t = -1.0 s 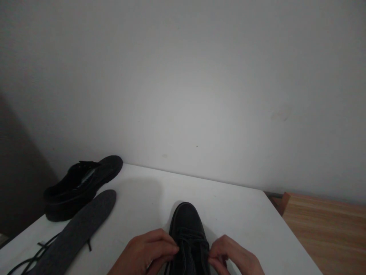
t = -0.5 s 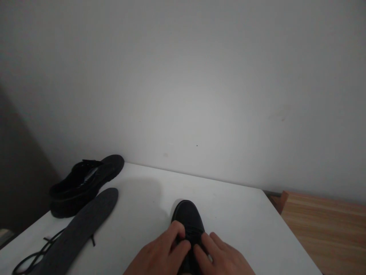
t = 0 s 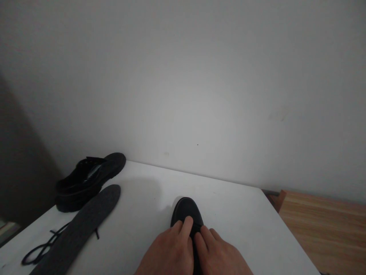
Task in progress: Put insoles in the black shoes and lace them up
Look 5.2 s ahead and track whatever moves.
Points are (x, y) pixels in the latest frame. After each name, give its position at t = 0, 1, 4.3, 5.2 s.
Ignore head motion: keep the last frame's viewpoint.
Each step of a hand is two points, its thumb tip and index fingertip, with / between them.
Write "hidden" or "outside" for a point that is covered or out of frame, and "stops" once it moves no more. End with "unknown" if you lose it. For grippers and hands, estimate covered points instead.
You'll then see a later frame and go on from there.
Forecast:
black shoelace: (194, 229) (206, 220) (189, 228) (201, 237)
left hand: (181, 241)/(191, 229) (191, 193)/(198, 201) (174, 246)/(182, 250) (203, 238)/(204, 253)
right hand: (205, 246)/(193, 245) (226, 195)/(223, 195) (194, 242)/(192, 248) (201, 217)/(196, 222)

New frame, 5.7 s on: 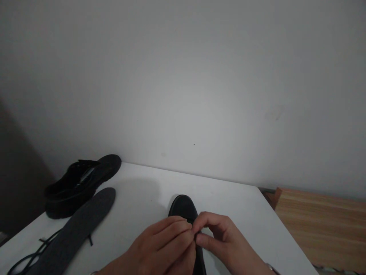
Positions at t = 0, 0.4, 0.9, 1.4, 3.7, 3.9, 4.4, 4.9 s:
black shoe: (184, 212) (184, 212) (184, 212) (184, 212) (270, 221) (271, 218) (270, 224) (270, 224)
black shoe: (81, 186) (81, 186) (81, 186) (81, 186) hidden hidden (152, 229) (180, 232)
black shoelace: (195, 238) (196, 228) (199, 245) (191, 231) (266, 201) stops
left hand: (191, 250)/(205, 251) (173, 260)/(180, 266) (198, 253)/(196, 260) (193, 249)/(196, 253) unknown
right hand: (191, 239)/(191, 238) (209, 215)/(211, 222) (206, 240)/(198, 247) (192, 237)/(188, 238) (285, 246)/(279, 236) (289, 241)/(284, 233) (247, 229)/(242, 216) (196, 229)/(185, 226)

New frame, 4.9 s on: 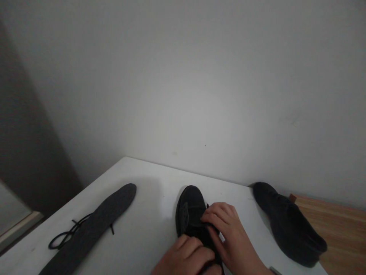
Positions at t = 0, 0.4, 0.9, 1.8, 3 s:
black shoe: (196, 225) (203, 233) (207, 234) (207, 248) (204, 238)
gray insole: (91, 228) (100, 225) (158, 220) (254, 248) hidden
left hand: (206, 263)/(206, 254) (115, 201)/(110, 191) (156, 213)/(158, 193) (202, 201)/(200, 211) (206, 205)/(205, 215)
right hand: (209, 225)/(199, 222) (215, 220)/(205, 224) (213, 248)/(212, 218) (271, 274)/(258, 268) (205, 230)/(194, 230)

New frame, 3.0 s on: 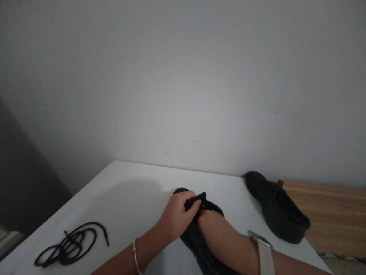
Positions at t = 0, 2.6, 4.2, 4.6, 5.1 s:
black shoe: (200, 233) (206, 241) stops
black shoelace: (70, 245) (159, 256) (112, 263) (175, 200) (163, 199)
left hand: (200, 201)/(199, 211) (149, 250)/(159, 247) unknown
right hand: (201, 225)/(190, 226) (173, 243)/(169, 220) (214, 229)/(202, 225) (305, 173)/(301, 184) (274, 178)/(265, 167)

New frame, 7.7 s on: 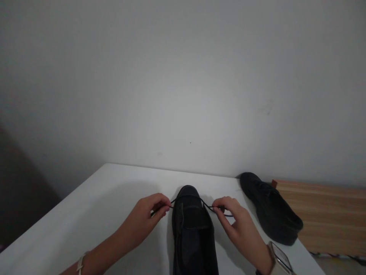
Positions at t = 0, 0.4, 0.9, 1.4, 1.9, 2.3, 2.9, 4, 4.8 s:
black shoelace: (192, 196) (192, 196) (192, 195) (192, 195) (193, 198) (194, 202) (191, 209) (196, 201) (205, 172)
left hand: (169, 208)/(171, 211) (173, 209)/(177, 212) (173, 209)/(178, 211) (178, 206)/(183, 207) (181, 209)/(184, 212) (193, 179)/(194, 185) (131, 94)/(124, 101) (159, 50)/(178, 44) (234, 78)/(242, 86)
right hand: (215, 208)/(213, 211) (211, 207)/(210, 212) (208, 206)/(208, 213) (207, 207)/(202, 209) (208, 208)/(201, 213) (205, 189)/(202, 193) unknown

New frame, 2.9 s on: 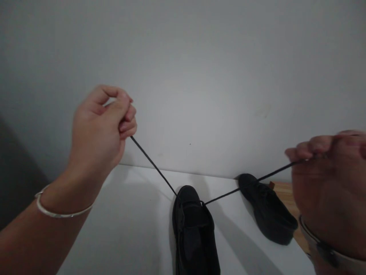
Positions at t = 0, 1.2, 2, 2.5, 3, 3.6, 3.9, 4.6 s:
black shoelace: (192, 203) (197, 190) (205, 169) (199, 187) (187, 202) (194, 207) stops
left hand: (139, 98)/(132, 105) (167, 64)/(182, 58) (231, 86)/(237, 93) (195, 103)/(204, 104) (112, 176)/(114, 181) (178, 214)/(178, 217) (178, 215)/(181, 215) (177, 216)/(185, 209)

